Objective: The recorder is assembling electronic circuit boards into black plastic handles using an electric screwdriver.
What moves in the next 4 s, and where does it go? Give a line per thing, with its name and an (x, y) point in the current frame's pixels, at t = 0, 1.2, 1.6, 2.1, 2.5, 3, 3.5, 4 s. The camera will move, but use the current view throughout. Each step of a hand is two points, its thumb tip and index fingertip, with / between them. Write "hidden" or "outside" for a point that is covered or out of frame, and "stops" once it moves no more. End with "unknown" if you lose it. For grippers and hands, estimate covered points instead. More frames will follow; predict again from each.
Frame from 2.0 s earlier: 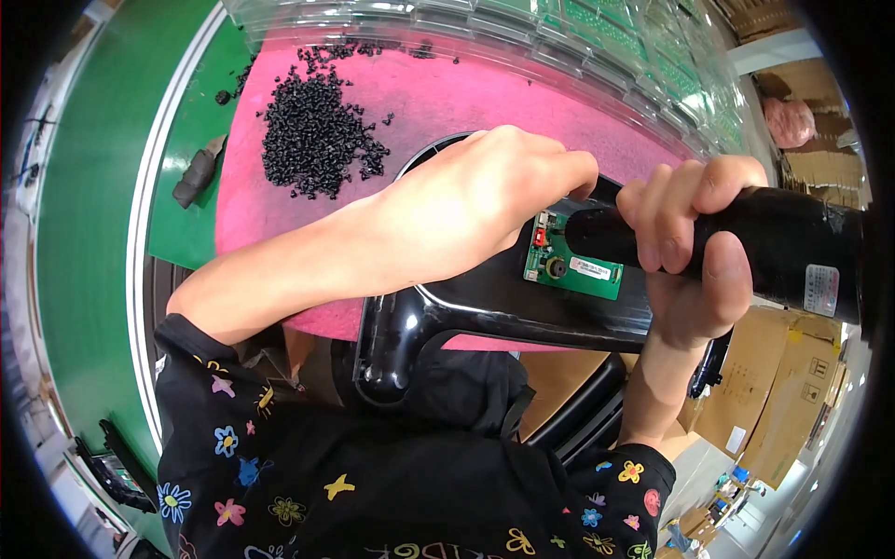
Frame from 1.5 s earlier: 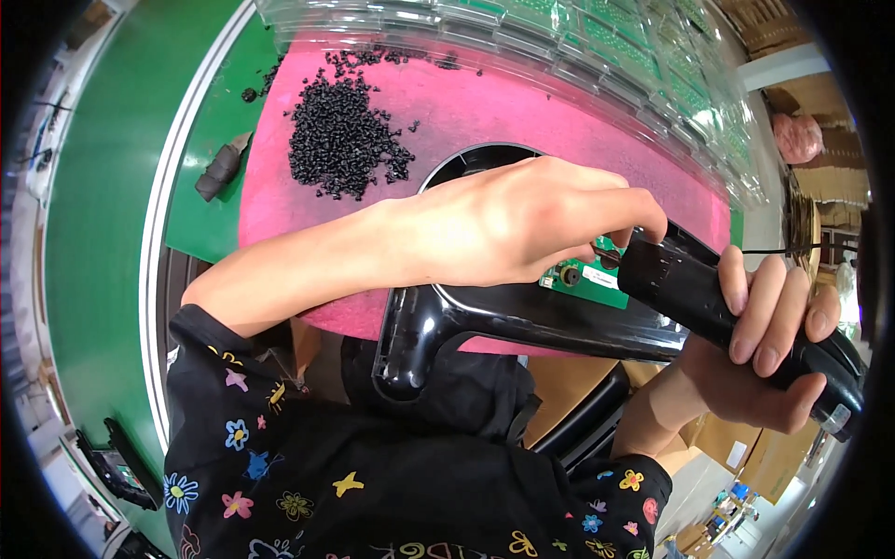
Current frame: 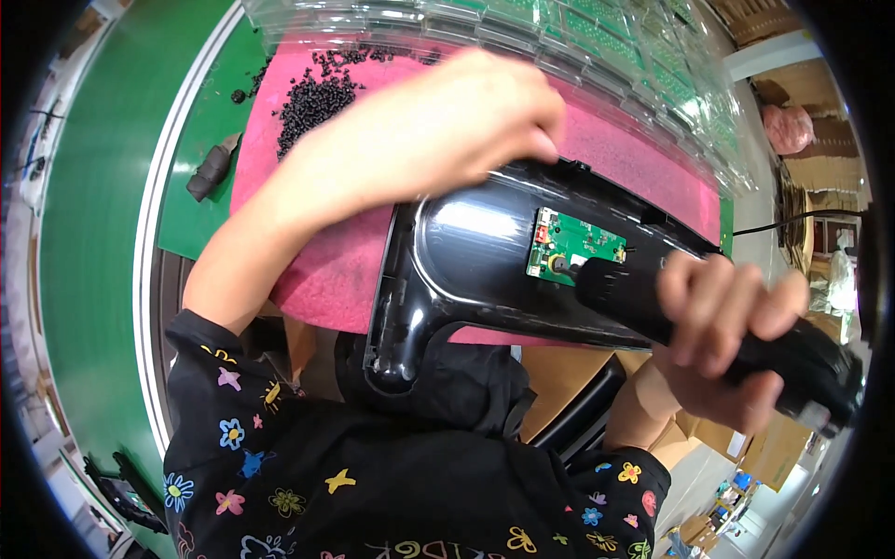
black electric screwdriver: (713, 324) (740, 339) (736, 326) (729, 260) (707, 190) stops
black plastic housing with circuit board: (531, 266) (531, 266) (531, 266) (536, 274) (558, 274) (64, 186) (51, 211) hidden
black plastic housing: hidden hidden hidden hidden hidden hidden (550, 357) (539, 371)
left hand: (540, 142)/(540, 127) (604, 203)/(575, 141) (556, 150)/(589, 127) (535, 206)/(540, 177) (521, 236)/(549, 204) (94, 298)/(82, 265) (70, 193)/(51, 196) unknown
right hand: (761, 411)/(772, 318) (775, 364)/(772, 318) (754, 342)/(752, 295) (785, 255)/(770, 231) (762, 408)/(773, 396) (593, 387)/(598, 395) (529, 356)/(531, 365) (536, 381)/(532, 386)

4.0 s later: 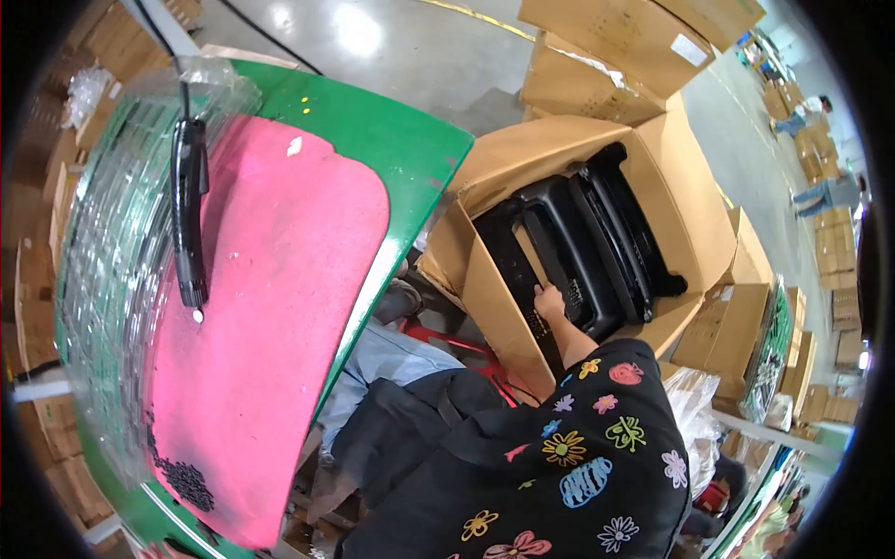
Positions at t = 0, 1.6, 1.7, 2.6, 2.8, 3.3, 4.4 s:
black plastic housing: (524, 279) (262, 401) (261, 401) (252, 397) stops
green circuit board: hidden (120, 120) (121, 119) (29, 305) (97, 463) (237, 500) (202, 429)
left hand: (135, 542)/(121, 536) (202, 423)/(190, 414) (203, 425)/(191, 416) (171, 412)/(109, 398) (149, 441)/(95, 418) (271, 502)/(271, 464) (237, 449)/(202, 415)
right hand: (535, 286)/(542, 289) (153, 101)/(145, 96) (154, 102)/(146, 98) (86, 278)/(33, 250) (192, 449)/(96, 406) (265, 433)/(241, 434) (267, 372)/(217, 348)

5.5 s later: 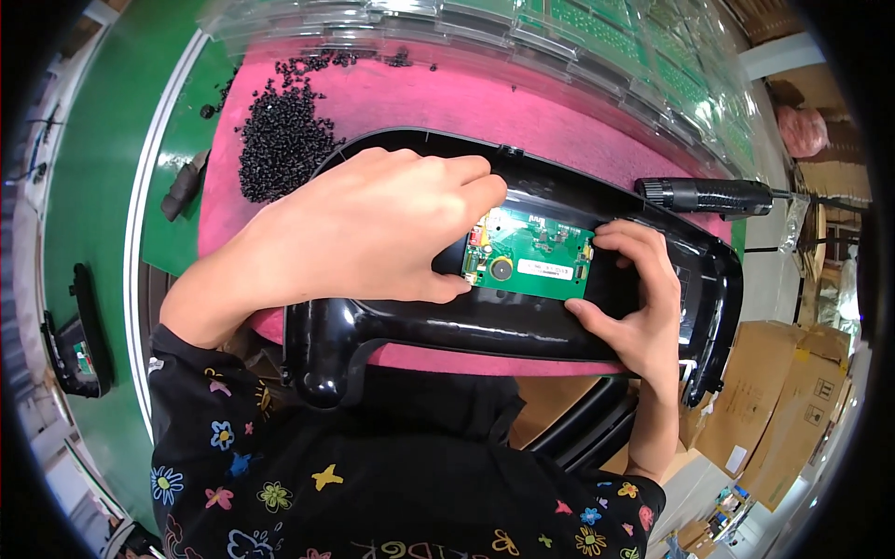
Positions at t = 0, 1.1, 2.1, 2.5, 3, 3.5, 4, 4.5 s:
black electric screwdriver: (705, 196) (712, 188) (783, 275) (755, 448) (723, 476) (754, 342) (749, 300) (732, 356)
black plastic housing: (524, 273) (524, 273) (524, 273) (524, 273) (524, 273) (523, 288) (518, 293) (509, 294)
green circuit board: (529, 254) (519, 271) (519, 271) (519, 271) (519, 271) (531, 259) stops
left hand: (440, 268)/(468, 204) (311, 110)/(323, 77) (528, 195)/(557, 178) (533, 263)/(538, 245) (521, 277)/(528, 252) (440, 223)/(503, 223) (433, 225)/(503, 230) (467, 217)/(511, 214)
right hand: (579, 302)/(604, 243) (755, 189)/(786, 185) unknown

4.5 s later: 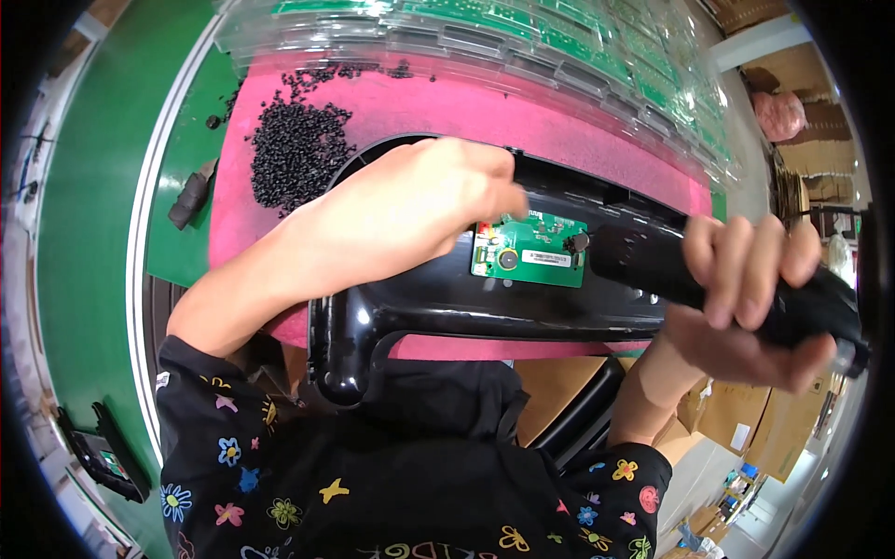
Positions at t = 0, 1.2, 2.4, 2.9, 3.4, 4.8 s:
black electric screwdriver: (720, 277) (663, 197) (718, 157) (695, 123) (688, 117) (682, 147)
black plastic housing: (517, 279) (481, 278) (580, 243) (621, 266) (619, 264) (567, 283)
green circuit board: (529, 249) (529, 249) (507, 223) (539, 250) (531, 244) (531, 254)
left hand: (474, 213)/(514, 207) (485, 160)/(499, 136) (423, 145)/(444, 133) (518, 200)/(510, 201) (494, 237)/(501, 225) (481, 248)/(488, 241)
right hand: (823, 369)/(796, 269) (739, 205)/(628, 135) (796, 314)/(767, 264) (712, 254)/(699, 252) (706, 257)/(695, 249) (696, 216)/(667, 224)

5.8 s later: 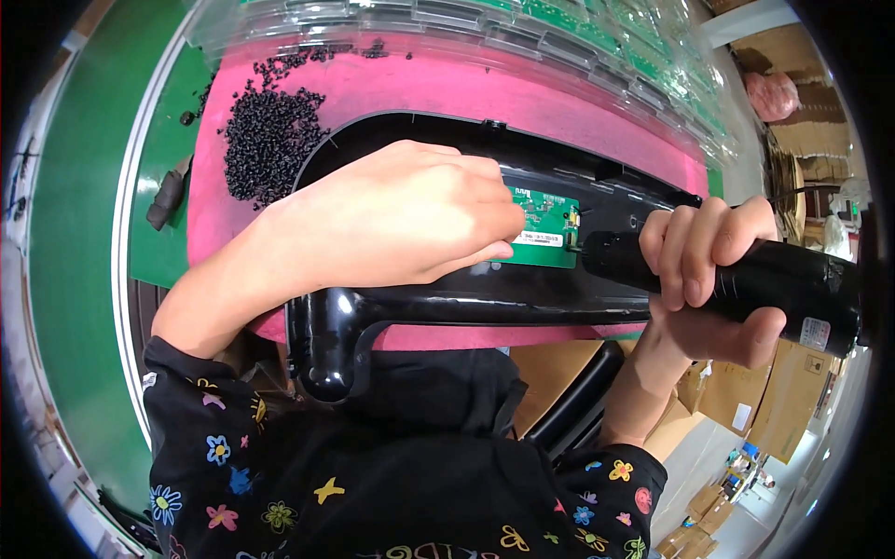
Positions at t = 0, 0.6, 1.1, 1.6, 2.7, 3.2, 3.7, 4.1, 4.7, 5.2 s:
black electric screwdriver: (720, 279) (711, 298) (692, 273) (697, 233) (766, 237) stops
black plastic housing: (517, 273) (489, 277) (489, 277) (489, 277) (571, 221) (569, 282) (150, 212) (54, 202) (123, 499) outside
green circuit board: (538, 229) (511, 239) (511, 239) (511, 239) (556, 216) (605, 369) (120, 275) (49, 240) hidden hidden
left hand: (487, 253)/(483, 232) (507, 245)/(507, 216) (532, 236)/(542, 114) (420, 47)/outside (440, 113)/(447, 83) (403, 218)/(444, 192) unknown
right hand: (784, 345)/(729, 246) (816, 448)/(828, 328) (793, 402)/(745, 254) (705, 382)/(615, 217) (776, 447)/(790, 432) (724, 531)/(733, 533) unknown

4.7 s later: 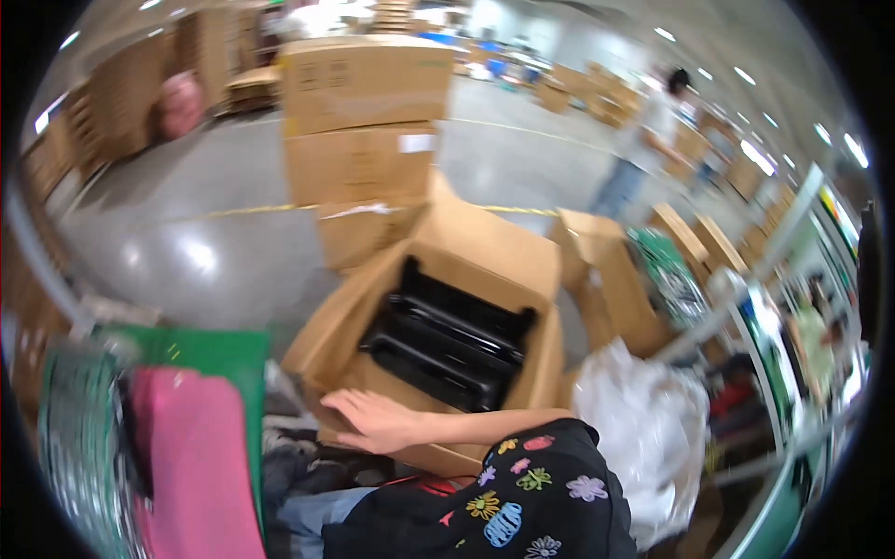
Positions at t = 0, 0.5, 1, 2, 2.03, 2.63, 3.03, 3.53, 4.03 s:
black plastic housing: (434, 363) (434, 363) (434, 363) (429, 365) (428, 366) (420, 386) (395, 337) (228, 511) (226, 531)
left hand: (223, 556)/(213, 547) (381, 430)/(380, 411) (390, 428)/(384, 432) (393, 428)/(393, 429) (396, 427)/(395, 427) (397, 430)/(396, 430) (442, 471)/(394, 421) outside unknown
right hand: (349, 441)/(335, 405) (420, 456)/(416, 439) (415, 462)/(415, 451) (448, 398)/(453, 387) (449, 400)/(452, 392) (427, 415)/(429, 410) (395, 354)/(386, 342) (276, 481)/(247, 499) (272, 524)/(237, 527)

